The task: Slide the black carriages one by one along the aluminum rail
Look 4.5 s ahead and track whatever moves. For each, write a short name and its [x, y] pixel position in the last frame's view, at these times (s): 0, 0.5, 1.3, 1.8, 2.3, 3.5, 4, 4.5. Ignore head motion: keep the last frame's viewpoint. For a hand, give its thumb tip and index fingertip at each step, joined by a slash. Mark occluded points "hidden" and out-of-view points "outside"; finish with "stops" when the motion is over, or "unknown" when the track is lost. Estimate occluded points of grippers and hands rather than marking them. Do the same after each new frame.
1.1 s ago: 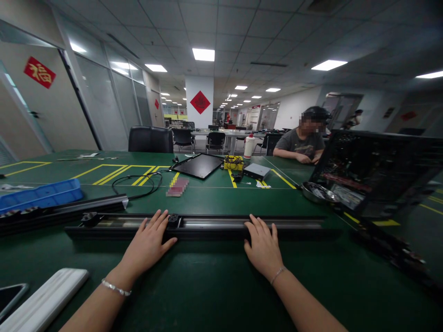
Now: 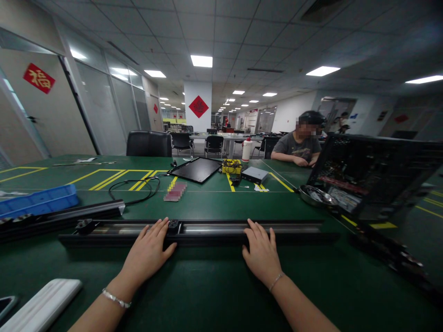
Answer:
left hand: [174, 243]/[169, 222] [174, 244]/[171, 223] [175, 243]/[173, 224] [175, 244]/[175, 223] [174, 243]/[175, 225] [175, 247]/[176, 229] stops

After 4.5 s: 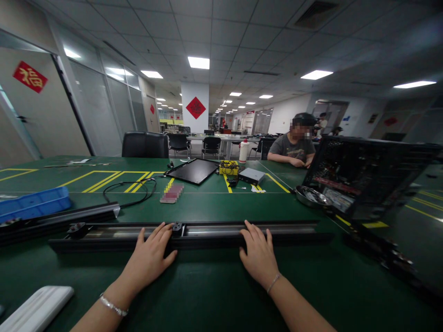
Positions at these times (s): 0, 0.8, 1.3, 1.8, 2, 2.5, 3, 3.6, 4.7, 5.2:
black rail carriage: [177, 228] [179, 228] [181, 228] [182, 228] [183, 228] [183, 228] [185, 227] [186, 228] [192, 228] [192, 228]
left hand: [173, 250]/[174, 231] [173, 250]/[176, 231] [173, 250]/[177, 231] [173, 251]/[178, 230] [172, 251]/[179, 230] [159, 246]/[179, 230] [166, 247]/[180, 230] [159, 245]/[181, 230] [174, 252]/[187, 233] [180, 257]/[188, 235]

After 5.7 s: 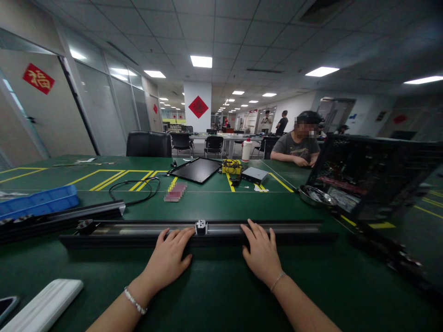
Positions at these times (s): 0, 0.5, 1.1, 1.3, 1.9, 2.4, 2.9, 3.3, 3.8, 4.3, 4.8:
black rail carriage: [201, 227] [202, 226] [204, 226] [203, 227] [206, 226] [210, 227] [214, 227] [213, 226] [219, 226] [221, 227] [224, 227]
left hand: [186, 253]/[196, 231] [186, 253]/[196, 232] [186, 252]/[197, 232] [187, 252]/[197, 231] [188, 252]/[199, 231] [188, 243]/[192, 232] [105, 221]/[86, 208] [199, 250]/[206, 229] [196, 253]/[209, 231] stops

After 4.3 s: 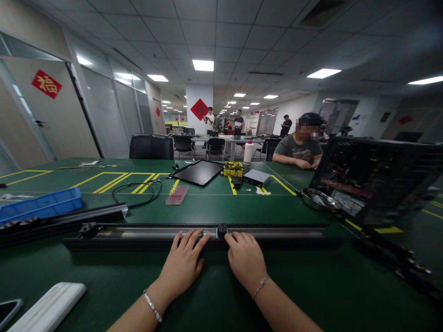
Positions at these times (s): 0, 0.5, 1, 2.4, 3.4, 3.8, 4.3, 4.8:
black rail carriage: [222, 231] [226, 231] [227, 231] [233, 231] [239, 232] [244, 231] [251, 230] [254, 229]
right hand: [232, 246]/[224, 239] [235, 244]/[228, 237] [230, 240]/[230, 241] [236, 235]/[239, 244] [239, 234]/[236, 223] [243, 231]/[241, 224] [248, 231]/[248, 219] [252, 231]/[254, 218]

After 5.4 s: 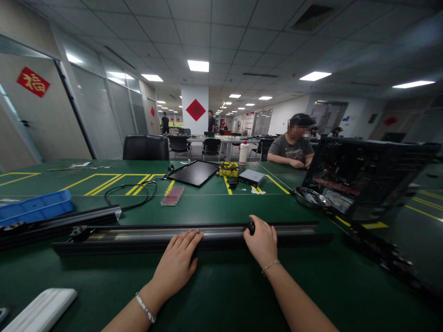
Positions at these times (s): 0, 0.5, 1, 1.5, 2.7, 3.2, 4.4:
black rail carriage: [253, 227] [258, 227] [265, 227] [267, 226] [273, 226] [276, 226] [285, 226]
right hand: [250, 230]/[251, 217] [256, 230]/[256, 217] [262, 229]/[261, 217] [264, 229]/[264, 216] [272, 228]/[270, 217] [275, 228]/[272, 216] [284, 228]/[280, 217]

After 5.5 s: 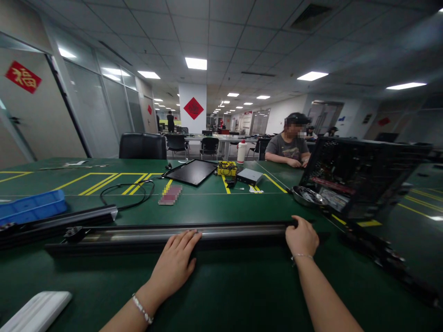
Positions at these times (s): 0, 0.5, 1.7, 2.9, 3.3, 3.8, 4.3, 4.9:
black rail carriage: [295, 224] [301, 224] [307, 223] [313, 225] [311, 226] [308, 228] [310, 224] [319, 225]
right hand: [294, 226]/[293, 217] [300, 225]/[300, 217] [302, 225]/[310, 217] [305, 225]/[316, 220] [305, 225]/[311, 223] [299, 224]/[307, 224] [302, 223]/[311, 219] [308, 223]/[320, 221]

